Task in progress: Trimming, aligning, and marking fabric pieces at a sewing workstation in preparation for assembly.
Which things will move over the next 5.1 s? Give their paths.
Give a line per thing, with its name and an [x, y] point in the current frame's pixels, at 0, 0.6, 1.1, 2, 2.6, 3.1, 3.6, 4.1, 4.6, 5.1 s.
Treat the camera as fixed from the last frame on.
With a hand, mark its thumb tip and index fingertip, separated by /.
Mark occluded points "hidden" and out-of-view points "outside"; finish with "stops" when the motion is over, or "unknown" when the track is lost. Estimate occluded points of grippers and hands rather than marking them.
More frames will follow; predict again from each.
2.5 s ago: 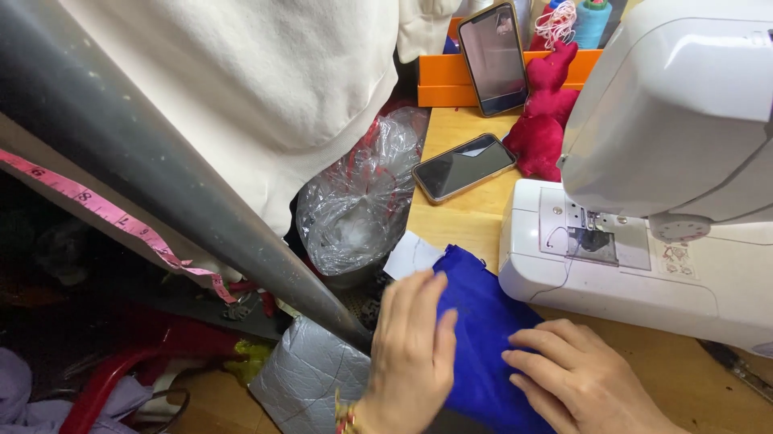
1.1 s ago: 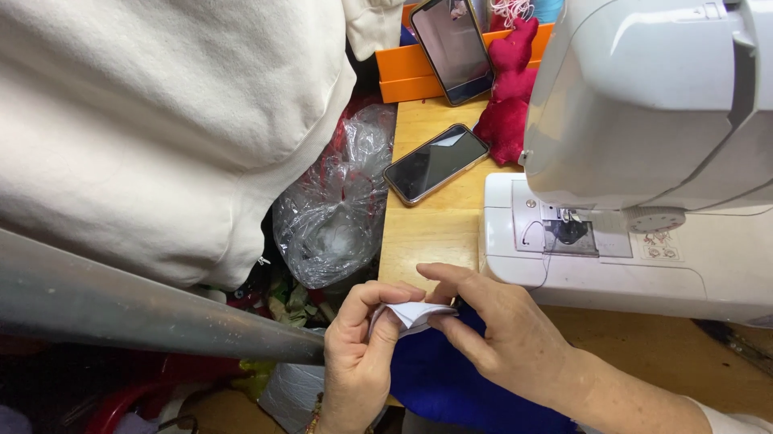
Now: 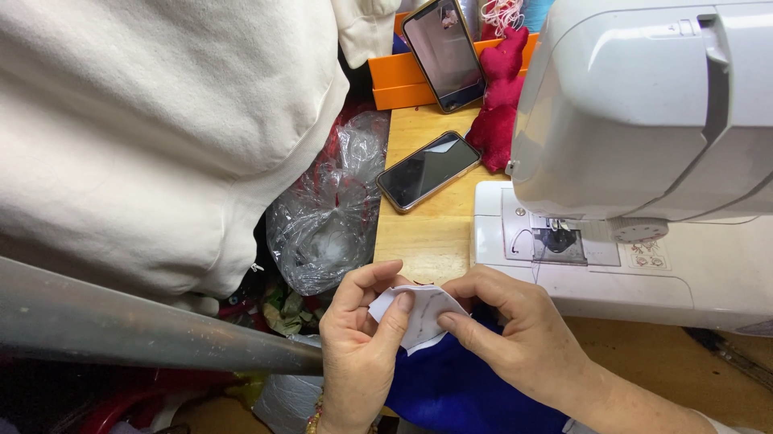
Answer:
blue fabric piece with white end: [444, 368] [460, 367] [465, 361] [470, 349] [512, 336] [515, 328] [522, 326] [537, 323] [556, 340] [592, 361]
left hand: [407, 296]/[400, 268] [432, 293]/[413, 249] [430, 351]/[397, 297] [465, 257]/[463, 261] [501, 234]/[497, 233] [509, 228]/[506, 226] [516, 226]/[513, 228] [531, 226]/[525, 231] [560, 249]/[550, 251] [604, 392]/[561, 305]
right hand: [442, 319]/[435, 311] [453, 307]/[448, 312] [464, 291]/[464, 298] [494, 338]/[504, 277] [547, 319]/[537, 293] [557, 307]/[550, 285] [563, 307]/[556, 286] [585, 308]/[574, 287] [585, 322]/[617, 287] [613, 299]/[617, 293]

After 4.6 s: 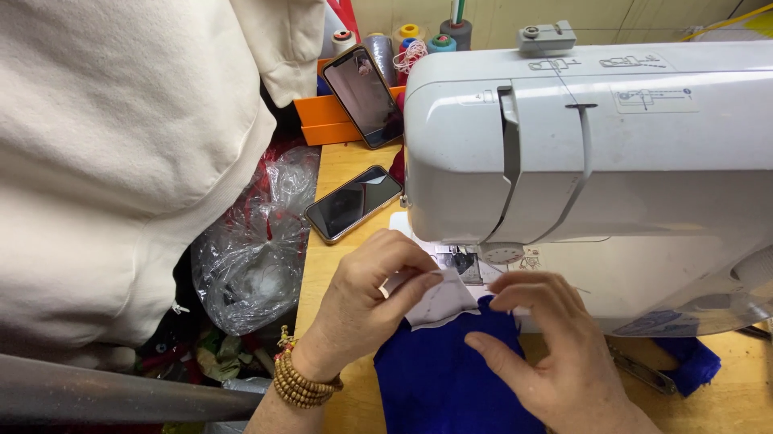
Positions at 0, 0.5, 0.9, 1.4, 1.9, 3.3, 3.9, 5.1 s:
blue fabric piece with white end: [437, 357] [471, 373] [472, 384] [457, 383] [451, 387] [446, 385] [449, 382] [471, 367]
left hand: [439, 273]/[431, 275] [475, 401]/[440, 324] [454, 380]/[462, 377] [461, 369]/[444, 368] [451, 375]/[456, 357] [440, 312]/[425, 283] [447, 290]/[430, 269] [368, 366]/[369, 314]
right hand: [470, 338]/[491, 304] [490, 314]/[494, 309] [526, 361]/[523, 347] [515, 357]/[504, 343] [498, 342]/[494, 336] [465, 352]/[478, 286] [475, 361]/[486, 308] [581, 319]/[599, 304]

